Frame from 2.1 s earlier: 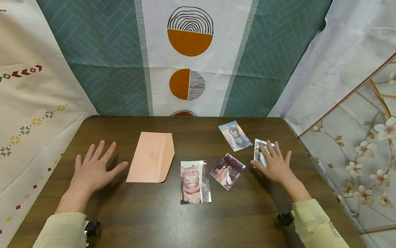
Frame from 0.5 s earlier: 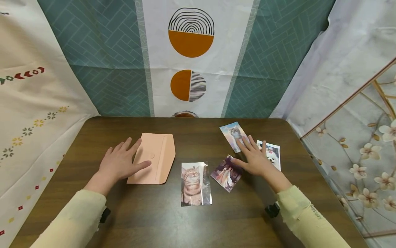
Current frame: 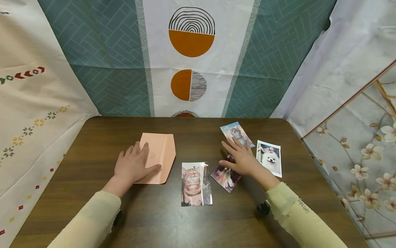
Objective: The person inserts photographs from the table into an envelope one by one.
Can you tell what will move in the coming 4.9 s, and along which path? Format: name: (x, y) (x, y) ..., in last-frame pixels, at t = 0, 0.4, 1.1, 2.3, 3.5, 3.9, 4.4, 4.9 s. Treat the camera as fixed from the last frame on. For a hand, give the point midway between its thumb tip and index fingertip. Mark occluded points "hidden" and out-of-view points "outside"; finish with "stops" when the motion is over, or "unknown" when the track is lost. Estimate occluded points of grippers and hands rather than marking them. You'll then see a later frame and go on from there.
left hand: (151, 154) (149, 155) (149, 157) (144, 160) (143, 161) (142, 161) (140, 161) (139, 160)
right hand: (219, 153) (212, 154) (207, 157) (206, 159) (206, 160) (206, 160) (204, 164) (203, 166)

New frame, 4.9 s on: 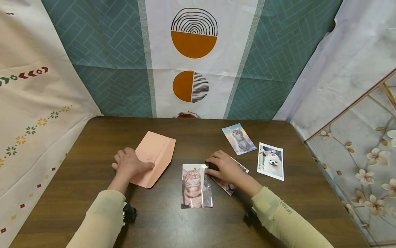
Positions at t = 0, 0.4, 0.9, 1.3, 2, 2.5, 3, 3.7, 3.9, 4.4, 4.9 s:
pink envelope: (153, 158) (152, 156) (151, 151) (152, 147) (153, 144) (154, 140) (156, 142) (160, 142) (161, 142) stops
ginger cat photo: (197, 186) (197, 186) (199, 188) (201, 190) (200, 185) (194, 171) (191, 150) (184, 143) (184, 143) (177, 142) (176, 142)
left hand: (140, 160) (139, 159) (138, 152) (140, 148) (142, 143) (142, 139) (145, 141) (150, 140) (152, 140) stops
right hand: (204, 167) (203, 169) (202, 169) (202, 168) (202, 162) (202, 151) (201, 132) (192, 126) (191, 125) (187, 125) (182, 126)

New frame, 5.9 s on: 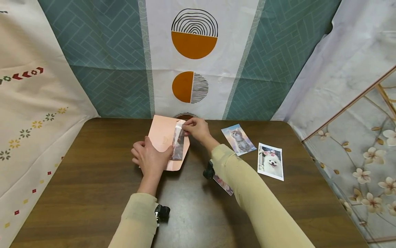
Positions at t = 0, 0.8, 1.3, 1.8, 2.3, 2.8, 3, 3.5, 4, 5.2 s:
right hand: (181, 126) (180, 131) (177, 129) (176, 129) (177, 131) (192, 129) (203, 133) (216, 145) (230, 157) (240, 171)

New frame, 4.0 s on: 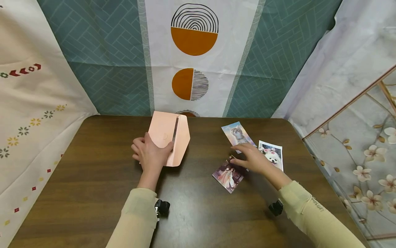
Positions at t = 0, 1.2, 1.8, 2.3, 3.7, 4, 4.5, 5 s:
purple photo of woman in gown: (230, 174) (230, 174) (230, 174) (231, 177) (219, 157) (214, 150) (203, 144) (193, 142)
right hand: (230, 155) (240, 168) (241, 169) (240, 168) (229, 142) (223, 136) (211, 130) (201, 127)

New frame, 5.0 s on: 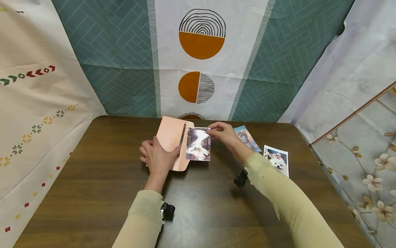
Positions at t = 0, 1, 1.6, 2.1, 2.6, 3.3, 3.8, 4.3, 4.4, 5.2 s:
ginger cat photo: (181, 139) (184, 129) hidden hidden hidden hidden hidden hidden hidden hidden
purple photo of woman in gown: (198, 144) (196, 145) (192, 142) (188, 141) (186, 141) (187, 140) (186, 140) (185, 139) stops
right hand: (206, 130) (201, 130) (197, 128) (192, 128) (190, 128) (191, 128) (189, 128) (186, 128) (186, 128) (195, 128)

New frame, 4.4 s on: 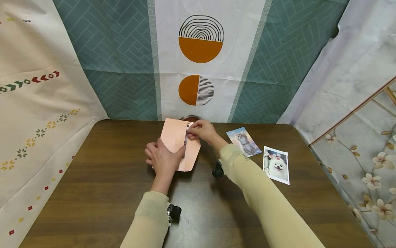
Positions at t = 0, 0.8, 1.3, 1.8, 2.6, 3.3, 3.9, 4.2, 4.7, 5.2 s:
right hand: (186, 130) (195, 130) (219, 129) (237, 126) (242, 127) (241, 126) (240, 128) (241, 129) stops

